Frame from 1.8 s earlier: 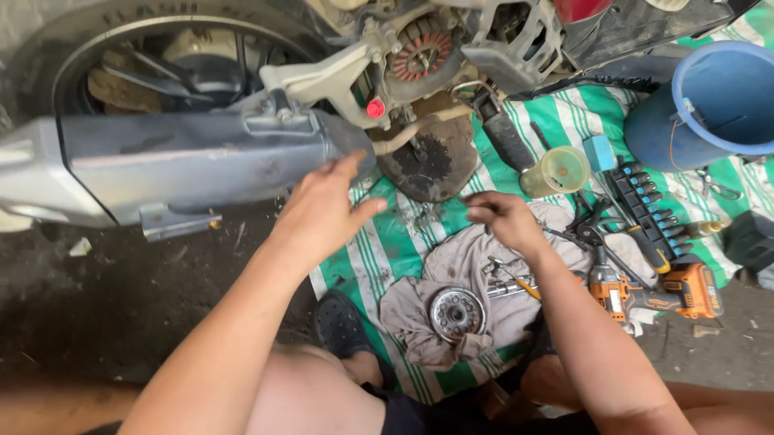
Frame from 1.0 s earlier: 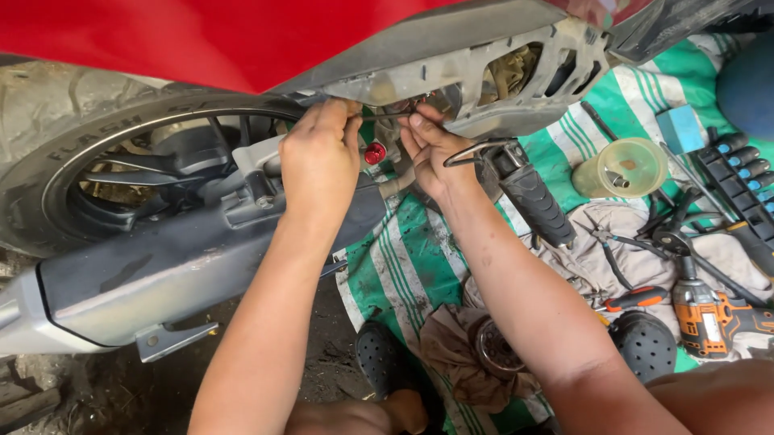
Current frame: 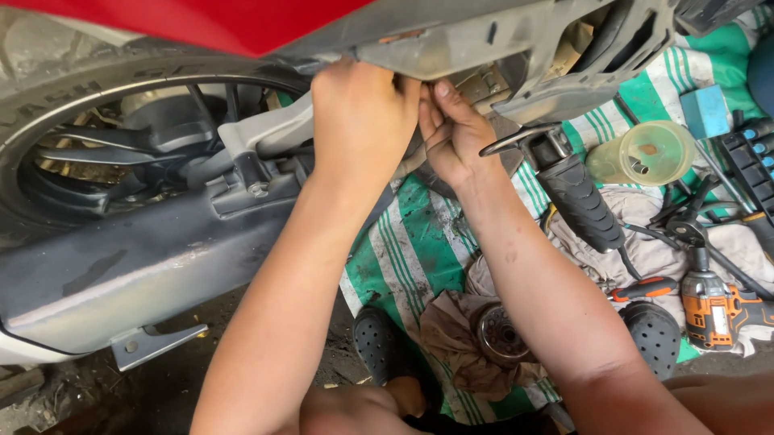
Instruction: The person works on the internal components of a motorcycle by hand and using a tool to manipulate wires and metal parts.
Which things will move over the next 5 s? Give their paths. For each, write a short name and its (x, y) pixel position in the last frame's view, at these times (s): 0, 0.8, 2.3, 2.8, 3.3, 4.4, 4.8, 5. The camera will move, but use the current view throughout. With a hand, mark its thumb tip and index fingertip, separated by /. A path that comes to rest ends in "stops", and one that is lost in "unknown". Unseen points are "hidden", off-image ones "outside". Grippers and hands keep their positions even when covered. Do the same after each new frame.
left hand: (401, 64)/(397, 66) (426, 44)/(437, 26) (392, 35)/(393, 38) unknown
right hand: (438, 88)/(438, 80) (441, 75)/(444, 60) (440, 68)/(443, 71) (483, 31)/(488, 35) (545, 11)/(547, 20) (529, 93)/(533, 87) (544, 156)/(550, 145) (547, 140)/(542, 125)

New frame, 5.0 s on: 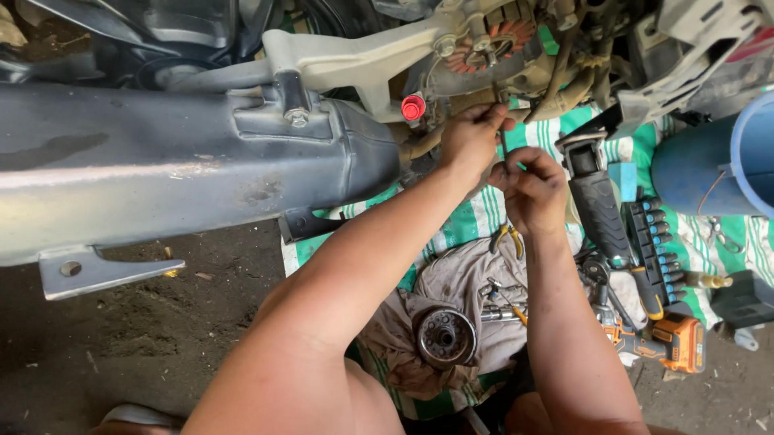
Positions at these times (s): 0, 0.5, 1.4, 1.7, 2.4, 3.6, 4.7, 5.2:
thin dark hex key: (501, 121) (495, 104) (493, 114) (491, 112) (488, 106) (478, 88) hidden hidden
left hand: (510, 105)/(511, 111) (500, 89)/(504, 89) (494, 88)/(501, 98) (493, 87)/(499, 97) (490, 92)/(501, 106) (505, 102)/(486, 106) (436, 367)/(426, 318) (381, 402)/(378, 336)
right hand: (509, 178)/(509, 164) (507, 138)/(506, 124) (514, 130)/(500, 127) (507, 133)/(492, 130) (495, 142)/(496, 153) (488, 119)/(479, 132) (620, 303)/(622, 300) (549, 308)/(543, 296)

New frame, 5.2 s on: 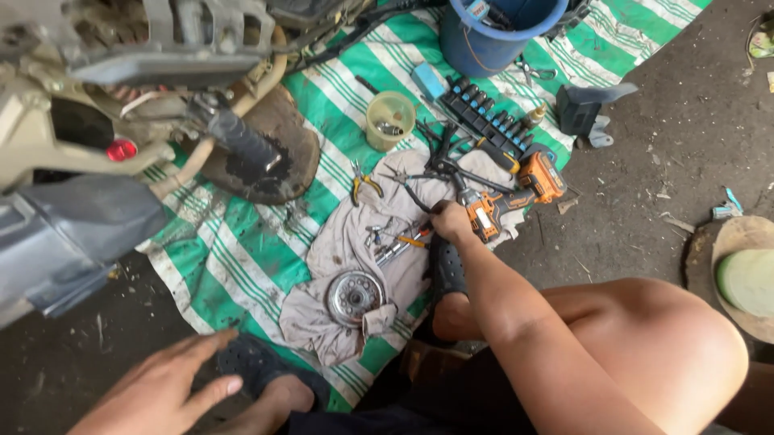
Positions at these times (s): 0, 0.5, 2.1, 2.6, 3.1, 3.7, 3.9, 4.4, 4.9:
T-handle socket wrench: hidden hidden hidden hidden (390, 189) (124, 233) (134, 218) (118, 217) (164, 207)
left hand: (244, 377)/(237, 330) (223, 371)/(218, 322) unknown
right hand: (436, 217)/(431, 211) (445, 186)/(464, 176) (440, 142)/(443, 149) (447, 103)/(450, 103) (345, 193)/(344, 188) (274, 187)/(276, 182) (286, 120)/(290, 119) (286, 110)/(285, 118) (276, 119)/(274, 127)

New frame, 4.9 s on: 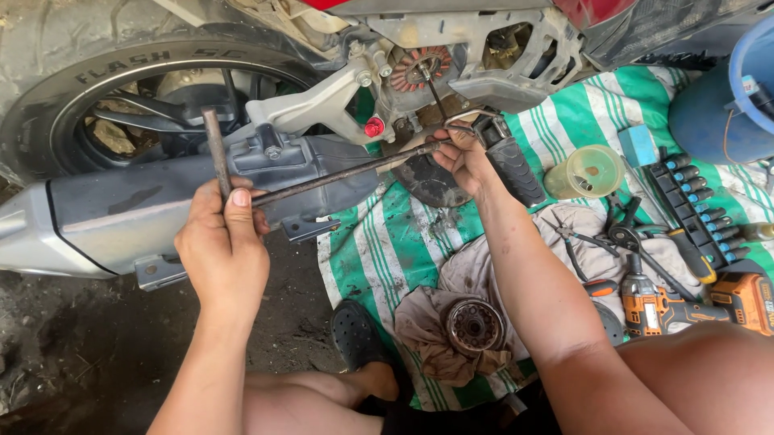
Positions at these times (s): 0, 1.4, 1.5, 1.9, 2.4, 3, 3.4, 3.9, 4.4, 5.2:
thin dark hex key: (437, 98) (432, 104) (430, 103) (421, 101) (424, 89) (393, 81) (368, 80) (363, 83) (354, 80) (368, 74)
T-handle socket wrench: (333, 176) (362, 194) (361, 193) (361, 193) (363, 183) (353, 130) (338, 128) (161, 171) (108, 185) (172, 174)
left hand: (233, 187)/(251, 189) (272, 228)/(286, 240) (269, 227)/(290, 239) (267, 227)/(293, 234) (275, 215)/(289, 216) (256, 126)/(280, 126) (232, 124)/(261, 127) (100, 181)/(147, 185) (66, 206)/(122, 203) (115, 181)/(168, 183)
right hand: (450, 125)/(444, 132) (459, 122)/(442, 121) (455, 121)/(437, 123) (433, 122)/(424, 117) (444, 117)/(430, 111) (446, 98)/(432, 101) (434, 94)/(422, 99) (436, 90)/(422, 90) (438, 81)/(423, 82) (438, 78)/(423, 82)

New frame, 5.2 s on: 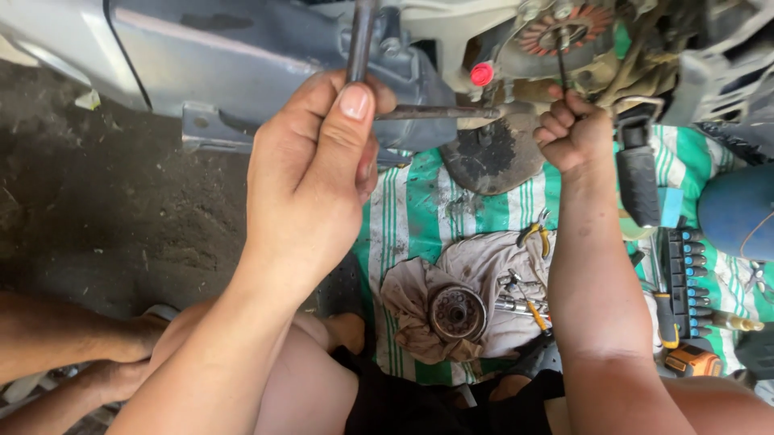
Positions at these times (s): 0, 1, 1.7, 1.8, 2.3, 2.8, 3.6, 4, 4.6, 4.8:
thin dark hex key: (562, 69) (542, 69) (525, 69) (519, 68) hidden hidden (520, 86) (526, 92) stops
T-handle socket wrench: (417, 112) (481, 80) (487, 82) (491, 87) (551, 121) (503, 114) (497, 116) (520, 119) (487, 129) (503, 129)
left hand: (360, 93)/(390, 116) (445, 24)/(473, 53) (489, 27)/(518, 37) (512, 80)/(540, 34) (639, 166)/(673, 94) (589, 129)/(562, 110) (575, 101)/(527, 103) (590, 91)/(544, 92) (556, 108)/(515, 113) (584, 115)/(586, 92)
right hand: (569, 92)/(553, 89) (542, 89)/(539, 82) (527, 87)/(513, 87) (524, 93)/(519, 90) (534, 88)/(517, 65) (510, 99)/(506, 94) (528, 94)/(519, 93) (533, 104)/(529, 102) (529, 107)/(520, 93) (531, 112)/(524, 113)

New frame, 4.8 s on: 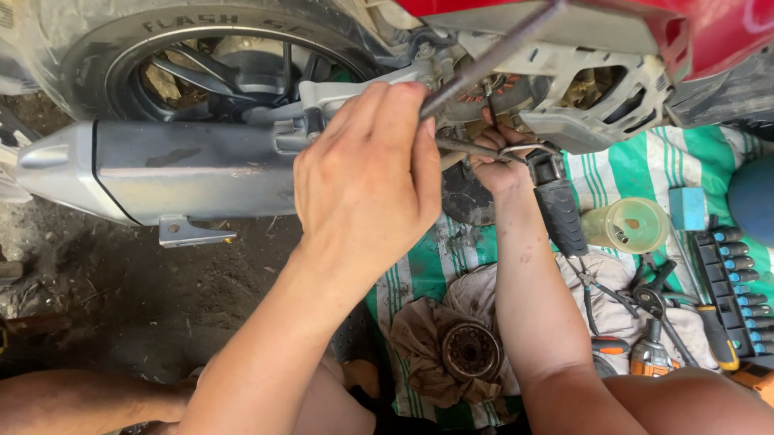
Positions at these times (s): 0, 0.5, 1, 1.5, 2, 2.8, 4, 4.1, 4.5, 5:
thin dark hex key: (491, 109) (490, 109) (489, 110) (488, 110) (498, 112) (499, 112) (499, 109) (496, 110) (506, 95) (492, 93)
T-handle socket wrench: (450, 144) (452, 140) (471, 129) (449, 139) (425, 153) (406, 164) (406, 165) (398, 172) (423, 161) (438, 147)
left hand: (422, 128)/(421, 112) (481, 111)/(411, 130) (459, 141)/(429, 118) (462, 112)/(391, 131) (409, 100)/(360, 144) (369, 127)/(343, 167) (332, 139)/(318, 181) (325, 147)/(312, 185) (395, 151)/(358, 172) (435, 113)/(375, 135)
right hand: (501, 122)/(495, 124) (500, 130)/(489, 122) (497, 127)/(491, 120) (502, 122)/(493, 112) (506, 126)/(486, 117) (505, 125)/(487, 116) (499, 125)/(485, 113) (501, 121)/(486, 110) (512, 107)/(495, 104) (497, 106)/(481, 102)

